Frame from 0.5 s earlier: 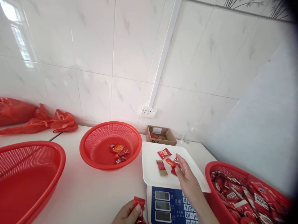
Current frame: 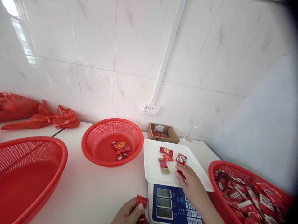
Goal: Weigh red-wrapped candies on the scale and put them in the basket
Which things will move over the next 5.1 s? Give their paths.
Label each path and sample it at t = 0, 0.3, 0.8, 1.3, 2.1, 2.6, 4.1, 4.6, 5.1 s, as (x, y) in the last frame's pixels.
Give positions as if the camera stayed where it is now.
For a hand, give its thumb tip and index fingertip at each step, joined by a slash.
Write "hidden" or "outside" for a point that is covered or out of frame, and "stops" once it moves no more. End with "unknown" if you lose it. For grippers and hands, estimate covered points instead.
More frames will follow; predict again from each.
small orange-red candy: (168, 158) (168, 162) (169, 167) (170, 168) (172, 167) stops
long red candy with white circle: (142, 205) (141, 205) (140, 204) (143, 209) (149, 223) outside (145, 214) (142, 218) (168, 214)
left hand: (143, 204)/(147, 212) (143, 203)/(146, 211) (143, 202)/(144, 210) (146, 209)/(152, 215) outside outside outside unknown
right hand: (176, 172)/(174, 168) (166, 165)/(164, 159) (170, 158)/(166, 152) (170, 159)/(167, 153) (165, 212)/(159, 200) (166, 216)/(165, 222) (135, 184)/(137, 161) (141, 202)/(137, 188) (167, 214)/(169, 215)

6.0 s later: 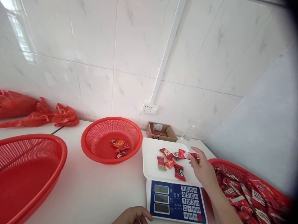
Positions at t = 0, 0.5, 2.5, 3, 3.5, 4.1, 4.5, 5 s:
long red candy with white circle: (188, 155) (173, 144) hidden hidden hidden hidden hidden hidden
shiny dark red candy: hidden hidden (149, 211) outside outside outside outside outside
left hand: outside/(153, 220) outside/(153, 221) (148, 212)/(155, 215) unknown
right hand: (190, 153)/(190, 149) (175, 150)/(171, 144) unknown

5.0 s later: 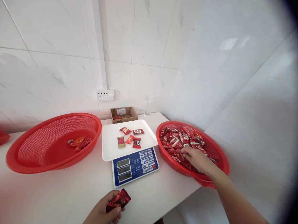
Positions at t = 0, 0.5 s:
right hand: (184, 154)/(180, 155) (164, 138)/(162, 136)

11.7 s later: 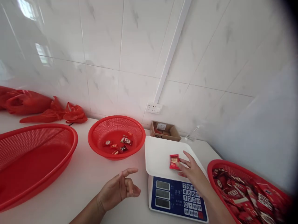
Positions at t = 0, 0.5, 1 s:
square red candy packet: (174, 162) (168, 157) (168, 157)
right hand: (177, 159)/(183, 151) (159, 151)/(162, 134) (207, 169)/(203, 155)

